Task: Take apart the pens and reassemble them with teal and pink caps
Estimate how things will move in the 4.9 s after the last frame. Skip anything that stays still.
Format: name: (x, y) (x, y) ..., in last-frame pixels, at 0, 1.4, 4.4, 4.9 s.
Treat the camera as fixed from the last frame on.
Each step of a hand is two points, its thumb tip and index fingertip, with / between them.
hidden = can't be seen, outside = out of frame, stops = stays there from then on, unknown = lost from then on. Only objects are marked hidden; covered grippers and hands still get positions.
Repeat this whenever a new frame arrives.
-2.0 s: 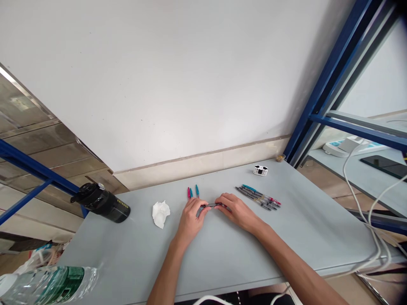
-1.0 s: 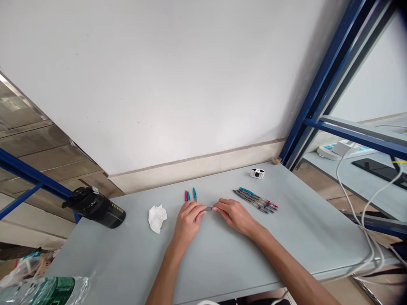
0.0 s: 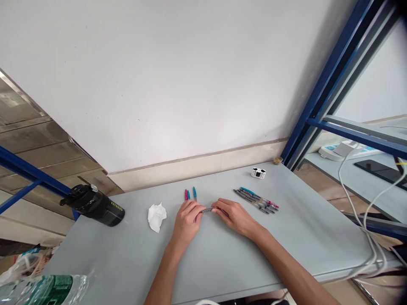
gray pen: (209, 209) (213, 206) (243, 196) (218, 193)
right hand: (215, 209)/(212, 211) (217, 207)/(214, 201) (255, 179)/(254, 187) (219, 199)/(215, 195)

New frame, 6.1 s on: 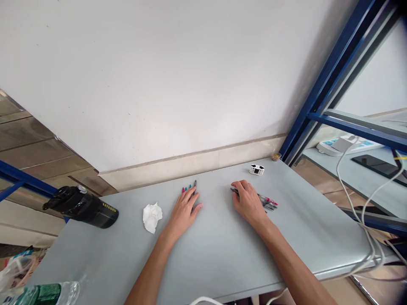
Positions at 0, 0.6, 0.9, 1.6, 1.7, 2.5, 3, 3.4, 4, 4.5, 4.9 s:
gray pen: (245, 197) (244, 197) (244, 196) (223, 203) (222, 204) (208, 209) (207, 213) (209, 210) (207, 207) (209, 207) (205, 208)
left hand: (200, 204)/(201, 195) (199, 202)/(201, 198) (198, 202)/(200, 198) (202, 207)/(202, 191) (205, 209)/(204, 193) (205, 209)/(208, 211) (204, 210)/(199, 222) (206, 211)/(208, 209) (205, 209)/(206, 212) (207, 209)/(207, 210) (201, 204)/(199, 213)
right hand: (238, 193)/(231, 187) (239, 192)/(237, 192) (237, 191)/(237, 193) (218, 204)/(215, 204) (218, 203)/(215, 204) (213, 211)/(212, 211) (212, 215)/(215, 217) (214, 212)/(215, 213) (214, 211)/(210, 209) (214, 211)/(209, 208) (213, 210)/(207, 209)

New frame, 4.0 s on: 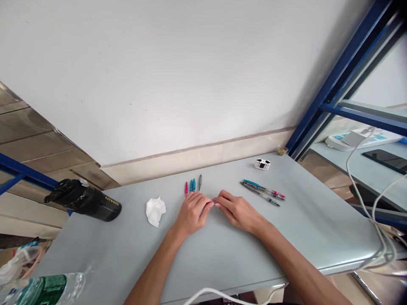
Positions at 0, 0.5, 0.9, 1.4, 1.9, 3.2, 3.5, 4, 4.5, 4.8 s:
left hand: (210, 203)/(211, 207) (211, 204)/(212, 205) (205, 198)/(203, 208) (209, 202)/(210, 202) (196, 196)/(194, 208) (209, 203)/(209, 203) (210, 203)/(213, 199) (208, 202)/(216, 196) stops

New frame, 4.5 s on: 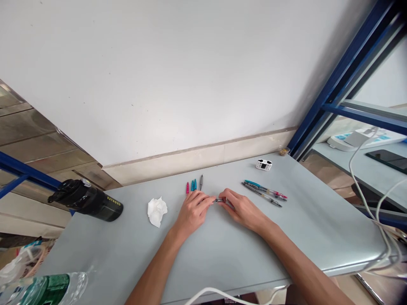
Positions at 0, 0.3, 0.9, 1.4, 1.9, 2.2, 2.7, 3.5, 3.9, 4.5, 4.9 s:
gray pen: (218, 200) (218, 200) (218, 200) (217, 199) (220, 199) (222, 197) (250, 200) (243, 193) (231, 178) (209, 188) (209, 188)
left hand: (207, 202)/(218, 198) (208, 202)/(217, 198) (208, 202)/(217, 198) (208, 201)/(216, 197) (209, 201)/(215, 197) (213, 203)/(215, 201) (217, 206)/(216, 203) (214, 205)/(216, 202) (211, 203)/(214, 199) (211, 203)/(217, 194) (208, 201)/(216, 196)
right hand: (221, 202)/(218, 201) (221, 202)/(218, 201) (222, 202)/(218, 201) (221, 202)/(218, 199) (222, 201)/(220, 199) (239, 186)/(230, 189) (252, 177)/(255, 184) (255, 170)/(251, 179) (240, 177)/(234, 177) (220, 203)/(212, 191) (255, 193)/(252, 188)

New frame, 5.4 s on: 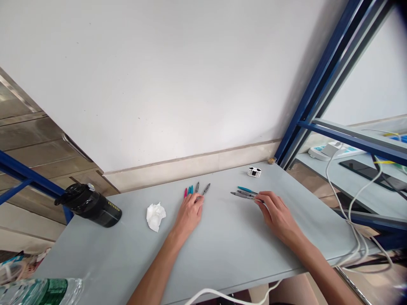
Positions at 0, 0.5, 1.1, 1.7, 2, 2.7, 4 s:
gray pen: (248, 197) (227, 192) (213, 203) (212, 207) (213, 204) (211, 202) (210, 199)
left hand: (201, 203)/(207, 199) (199, 203)/(206, 198) (205, 205)/(208, 206) (204, 206)/(199, 218) (206, 207)/(208, 206) (203, 203)/(202, 211) (194, 198)/(195, 210)
right hand: (259, 202)/(254, 199) (226, 196)/(224, 193) (217, 205)/(220, 208) (215, 210)/(220, 211) (217, 207)/(220, 208) (219, 204)/(215, 204) (225, 198)/(222, 199)

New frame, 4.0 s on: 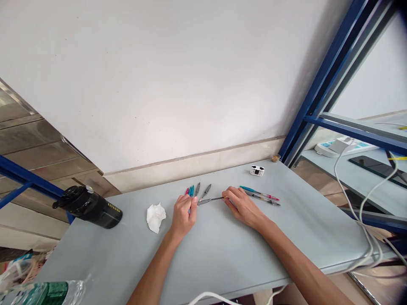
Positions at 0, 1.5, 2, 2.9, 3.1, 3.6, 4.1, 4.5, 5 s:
gray pen: (211, 200) (214, 204) (214, 204) (238, 195) (249, 195) (254, 199) (251, 193) (232, 182) (205, 192)
left hand: (195, 199)/(195, 211) (206, 206)/(209, 205) (205, 205)/(209, 204) (211, 210)/(210, 209) (209, 208)/(210, 208) (210, 209)/(211, 209) (202, 202)/(204, 198) (200, 204)/(205, 202) (204, 204)/(208, 198)
right hand: (227, 199)/(223, 200) (220, 206)/(217, 203) (221, 205)/(218, 206) (249, 175)/(241, 186) (253, 174)/(251, 184) (256, 180)/(262, 189) (259, 172)/(252, 178) (239, 182)/(236, 181) (218, 208)/(210, 205)

